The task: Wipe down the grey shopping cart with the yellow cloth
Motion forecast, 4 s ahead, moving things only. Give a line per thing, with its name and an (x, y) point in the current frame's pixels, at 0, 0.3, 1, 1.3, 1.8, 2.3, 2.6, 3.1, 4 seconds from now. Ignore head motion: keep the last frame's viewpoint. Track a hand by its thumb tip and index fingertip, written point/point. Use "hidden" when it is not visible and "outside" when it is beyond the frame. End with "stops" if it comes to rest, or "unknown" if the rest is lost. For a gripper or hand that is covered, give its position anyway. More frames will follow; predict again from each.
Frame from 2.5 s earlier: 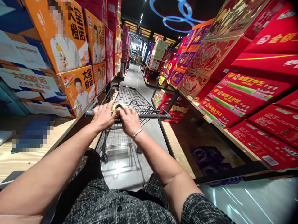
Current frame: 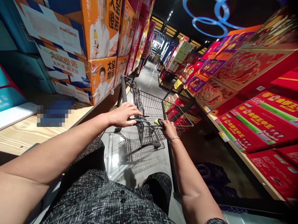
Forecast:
grey wire shopping cart: (149, 118) (152, 118) (151, 123) (150, 128) (145, 125) (149, 123) (149, 124) (151, 122) (151, 124)
yellow cloth with dark side: (159, 123) (143, 122) (152, 125) (145, 106) (132, 108) (137, 114) (140, 95) (139, 99) (136, 105)
left hand: (136, 122)/(143, 116) (134, 118)/(139, 115) (135, 110)/(132, 104) (130, 106)/(128, 104) (124, 101)/(127, 98) (124, 98)/(129, 95) (123, 97)/(129, 95) (123, 97)/(127, 95) (129, 90)/(130, 85)
right hand: (162, 128)/(160, 122) (146, 127)/(144, 120) (153, 130)/(152, 126) (149, 112)/(145, 103) (136, 114)/(132, 111) (138, 114)/(136, 114) (142, 103)/(140, 99) unknown

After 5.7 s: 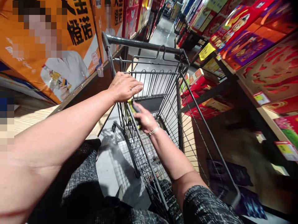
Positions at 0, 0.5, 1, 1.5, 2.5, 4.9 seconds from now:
yellow cloth with dark side: (134, 112) (143, 130) (189, 94) (153, 136) hidden (153, 161)
left hand: (143, 87)/(143, 84) (144, 91)/(146, 78) (146, 89)/(146, 79) (154, 113)/(152, 104) (153, 106)/(156, 91) (158, 127)/(160, 118)
right hand: (132, 115)/(130, 103) (147, 137)/(143, 130) (186, 103)/(184, 95) (155, 145)/(152, 135) unknown

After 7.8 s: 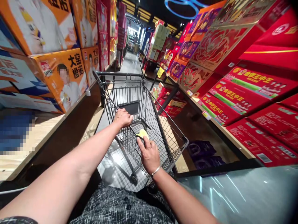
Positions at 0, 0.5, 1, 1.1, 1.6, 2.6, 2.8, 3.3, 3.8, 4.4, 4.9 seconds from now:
grey wire shopping cart: (137, 124) (141, 125) (142, 123) (144, 121) (151, 122) (153, 122) (153, 122) (151, 123) (153, 122) (148, 123) (149, 121)
yellow cloth with dark side: (142, 135) (152, 135) (176, 132) (181, 131) (136, 115) (138, 136) (132, 113) (155, 119) (145, 116) (133, 133) (134, 125)
left hand: (134, 115)/(130, 120) (144, 117)/(137, 120) (158, 129)/(156, 122) (153, 127)/(153, 118) (111, 104)/(121, 106) (118, 122)/(122, 106) (116, 122)/(125, 104) (120, 120)/(128, 105) (125, 124)/(131, 110) (117, 120)/(123, 109) (121, 120)/(121, 110)
right hand: (143, 148)/(137, 138) (157, 146)/(150, 140) (182, 141)/(177, 133) (185, 139)/(181, 131) (143, 124)/(142, 111) (142, 137)/(135, 137) (137, 124)/(131, 117) (162, 128)/(156, 119) (146, 127)/(144, 115) (135, 142)/(130, 140) (136, 134)/(131, 131)

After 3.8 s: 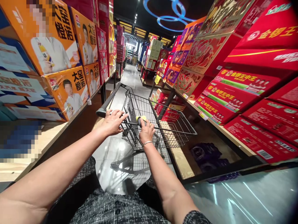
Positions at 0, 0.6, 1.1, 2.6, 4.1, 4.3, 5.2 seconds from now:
grey wire shopping cart: (148, 124) (144, 126) (144, 124) (140, 124) (138, 120) stops
yellow cloth with dark side: (142, 120) (132, 137) (132, 129) (174, 134) (147, 140) (147, 148) (150, 147)
left hand: (122, 128)/(127, 115) (114, 125)/(120, 114) (118, 125)/(118, 116) (122, 124)/(122, 118) (126, 119)/(131, 115) stops
right hand: (143, 130)/(141, 119) (133, 146)/(129, 144) (134, 138)/(129, 135) (176, 144)/(172, 135) (147, 147)/(143, 145) (146, 151)/(141, 151) (153, 152)/(148, 149)

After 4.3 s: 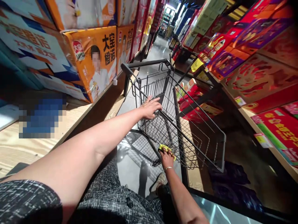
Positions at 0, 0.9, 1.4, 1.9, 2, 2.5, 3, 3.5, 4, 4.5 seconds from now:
grey wire shopping cart: (168, 121) (168, 121) (169, 120) (168, 115) (168, 113) (166, 111) (164, 107) (164, 110) (160, 113) (158, 119)
yellow cloth with dark side: (166, 150) (171, 152) (202, 149) (192, 142) (200, 153) (169, 150) (172, 141) (160, 158) (170, 144) (170, 143)
left hand: (152, 114)/(161, 111) (153, 114)/(159, 108) (171, 135)/(179, 128) (162, 123)/(168, 119) (160, 121)/(165, 116) (164, 134)/(174, 130) (159, 127)/(166, 124) (155, 129)/(162, 126) (155, 144)/(167, 143) (149, 143)/(145, 142)
right hand: (164, 154)/(158, 150) (173, 159)/(167, 153) (197, 157)/(198, 145) (193, 158)/(188, 144) (201, 167)/(196, 153) (163, 156)/(161, 153) (172, 153)/(166, 145) (159, 165)/(153, 161) (179, 156)/(172, 141) (174, 157)/(170, 141)

